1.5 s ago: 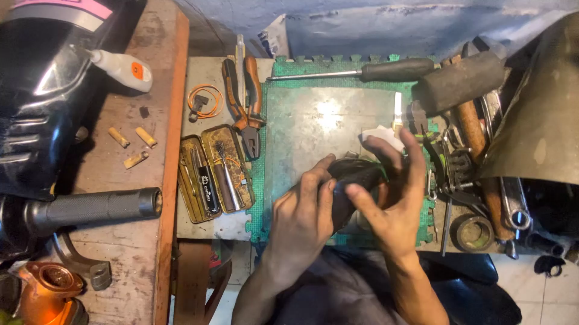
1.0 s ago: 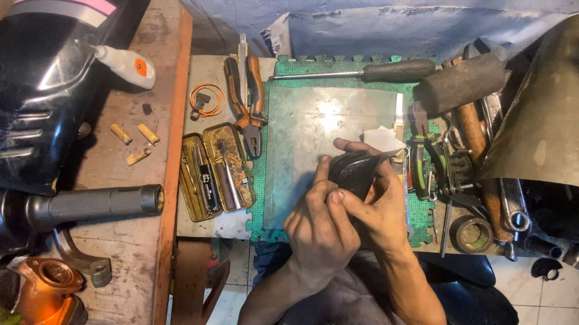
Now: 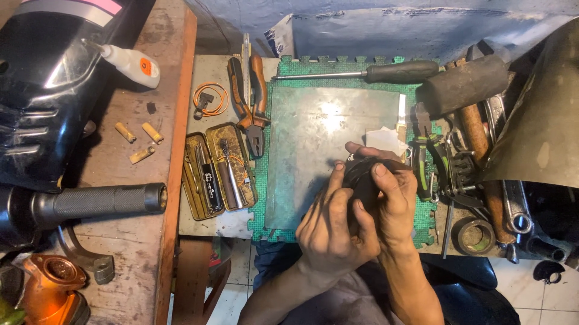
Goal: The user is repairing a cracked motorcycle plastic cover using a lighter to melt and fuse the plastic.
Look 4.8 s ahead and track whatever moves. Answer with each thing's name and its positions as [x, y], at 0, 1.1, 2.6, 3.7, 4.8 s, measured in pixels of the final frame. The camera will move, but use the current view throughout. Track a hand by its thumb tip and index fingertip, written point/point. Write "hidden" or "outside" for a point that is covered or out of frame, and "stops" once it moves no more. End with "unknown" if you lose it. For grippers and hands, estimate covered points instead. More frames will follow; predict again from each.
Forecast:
black plastic motorcycle cover: [364, 188] [361, 184] [353, 185] [357, 190] [341, 165]
left hand: [356, 200]/[345, 185] [365, 214]/[344, 169] [352, 216]/[339, 172] [361, 221]/[339, 168] [331, 200]/[322, 155]
right hand: [377, 167]/[362, 153] [360, 178]/[369, 137] [380, 174]/[362, 138] [358, 193]/[357, 147] [374, 181]/[365, 175]

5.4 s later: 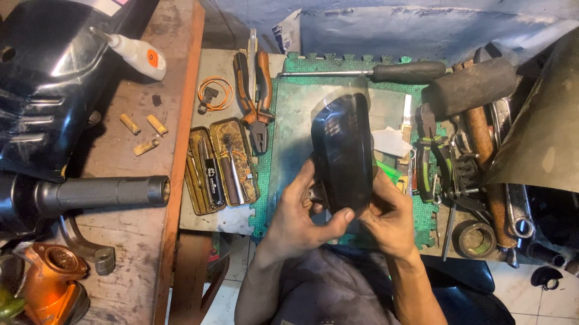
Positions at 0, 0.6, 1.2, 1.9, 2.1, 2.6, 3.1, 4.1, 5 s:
black plastic motorcycle cover: [344, 153] [303, 150] [314, 144] [337, 156] [344, 157] [346, 170] [343, 162] [334, 168] [333, 153]
green lighter: [388, 172] [388, 172] [381, 172] [355, 204] [354, 205] [376, 194] [355, 207] [386, 180] [355, 204]
left hand: [349, 215]/[339, 160] [294, 171]/[305, 147] [292, 157]/[315, 132] [314, 166]/[324, 147] [320, 173]/[327, 146] [321, 188]/[328, 161] [321, 172]/[327, 153] [306, 165]/[327, 152] [320, 162]/[316, 134]
right hand: [348, 210]/[349, 178] [409, 166]/[426, 144] [387, 172]/[387, 147] [365, 199]/[361, 189] [363, 197]/[359, 189] [386, 185]/[383, 175] [364, 201]/[360, 193] [390, 174]/[398, 160] [352, 203]/[354, 194]

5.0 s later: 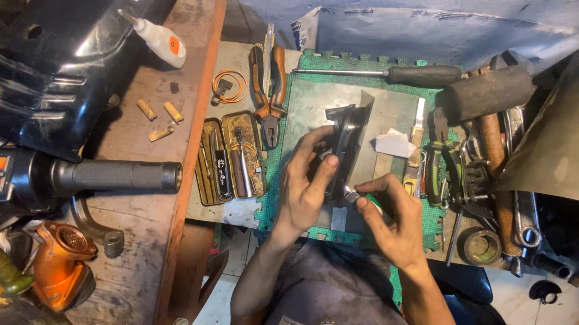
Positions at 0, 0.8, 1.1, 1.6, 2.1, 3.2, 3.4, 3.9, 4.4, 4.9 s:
black plastic motorcycle cover: [346, 149] [313, 136] [297, 140] [296, 143] [306, 150] [320, 149] [321, 151] [327, 155] [316, 158] [364, 164]
green lighter: [365, 200] [392, 178] [371, 167] [385, 175] stops
left hand: [333, 157]/[330, 129] [292, 156]/[297, 120] [299, 160]/[288, 125] [311, 162]/[289, 131] [310, 163]/[294, 136] [353, 205]/[328, 156] [360, 212]/[340, 158] [330, 189]/[344, 156] [311, 189]/[337, 154] [357, 202]/[350, 143]
right hand: [361, 200]/[364, 191] [385, 178]/[400, 158] [373, 175]/[377, 167] [352, 192]/[352, 182] [351, 189]/[348, 184] [372, 211]/[373, 204] [382, 209]/[382, 203] [363, 200]/[375, 161] [335, 236]/[391, 170] [394, 200]/[373, 165]

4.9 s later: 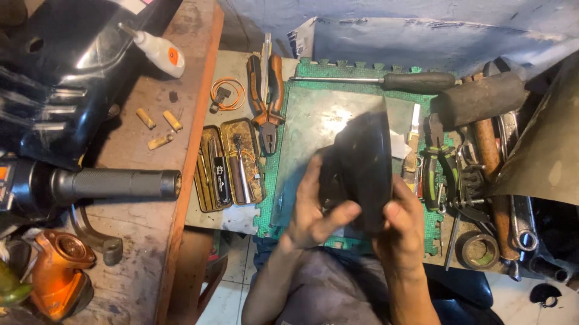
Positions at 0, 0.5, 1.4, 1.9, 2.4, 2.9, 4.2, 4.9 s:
black plastic motorcycle cover: [362, 170] [348, 158] [356, 172] [350, 168] [347, 171] [359, 170] [374, 172] [366, 176]
left hand: [355, 208]/[347, 150] [332, 181]/[331, 140] [339, 205]/[341, 163] [330, 196]/[333, 158] [328, 193]/[334, 157] [336, 175]/[350, 152] [351, 188]/[358, 152] [346, 198]/[355, 163]
right hand: [392, 206]/[371, 171] [361, 210]/[374, 179] [356, 205]/[379, 177] [358, 192]/[376, 171] [367, 203]/[365, 185] [348, 208]/[366, 176] [377, 199]/[395, 180] [370, 186]/[390, 191]

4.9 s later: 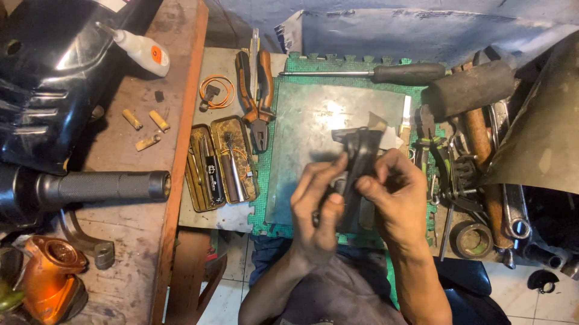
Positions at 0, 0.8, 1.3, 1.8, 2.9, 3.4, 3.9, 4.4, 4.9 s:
black plastic motorcycle cover: [356, 173] [351, 184] [352, 185] [346, 179] [362, 190] [350, 183] [346, 184] [350, 186] [352, 193]
left hand: [335, 196]/[343, 160] [313, 186]/[344, 159] [326, 204]/[337, 166] [327, 206]/[328, 163] [343, 200]/[347, 172] [331, 178]/[338, 170] [328, 175]/[329, 181] [344, 177]/[333, 178] [335, 172]/[331, 181]
right hand: [360, 183]/[380, 187] [374, 173]/[395, 174] [362, 180]/[384, 172] [359, 185]/[371, 174] [374, 189]/[376, 145] [358, 184]/[367, 143] [347, 191]/[371, 145] [361, 192]/[370, 150] [364, 194]/[366, 156]

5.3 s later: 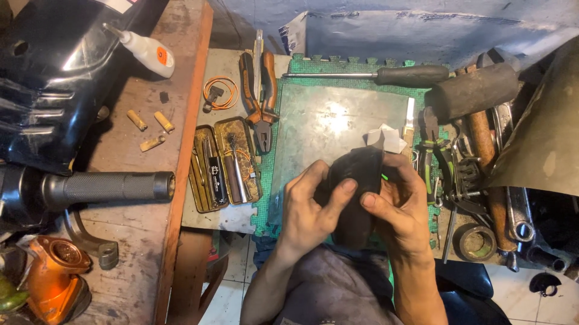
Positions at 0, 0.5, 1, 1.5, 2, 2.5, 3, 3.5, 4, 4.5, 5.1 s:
black plastic motorcycle cover: [355, 194] [352, 205] [352, 190] [348, 197] [350, 182] [363, 197] [359, 195] [348, 173] [329, 179] [330, 178] [333, 190]
left hand: [353, 181]/[333, 187] [330, 172]/[327, 189] [350, 180]/[326, 190] [343, 185]/[324, 198] [364, 200]/[336, 156] [378, 217]/[354, 169] [363, 223]/[349, 178] [339, 211]/[315, 148] [334, 195]/[315, 169] [328, 201]/[315, 155] [342, 216]/[331, 158]
right hand: [365, 199]/[374, 160] [365, 207]/[365, 166] [356, 202]/[373, 163] [342, 219]/[364, 180] [365, 183]/[373, 145] [387, 180]/[373, 159] [398, 194]/[373, 160] [397, 180]/[396, 146] [375, 188]/[376, 152] [361, 218]/[379, 166] [355, 216]/[426, 155]

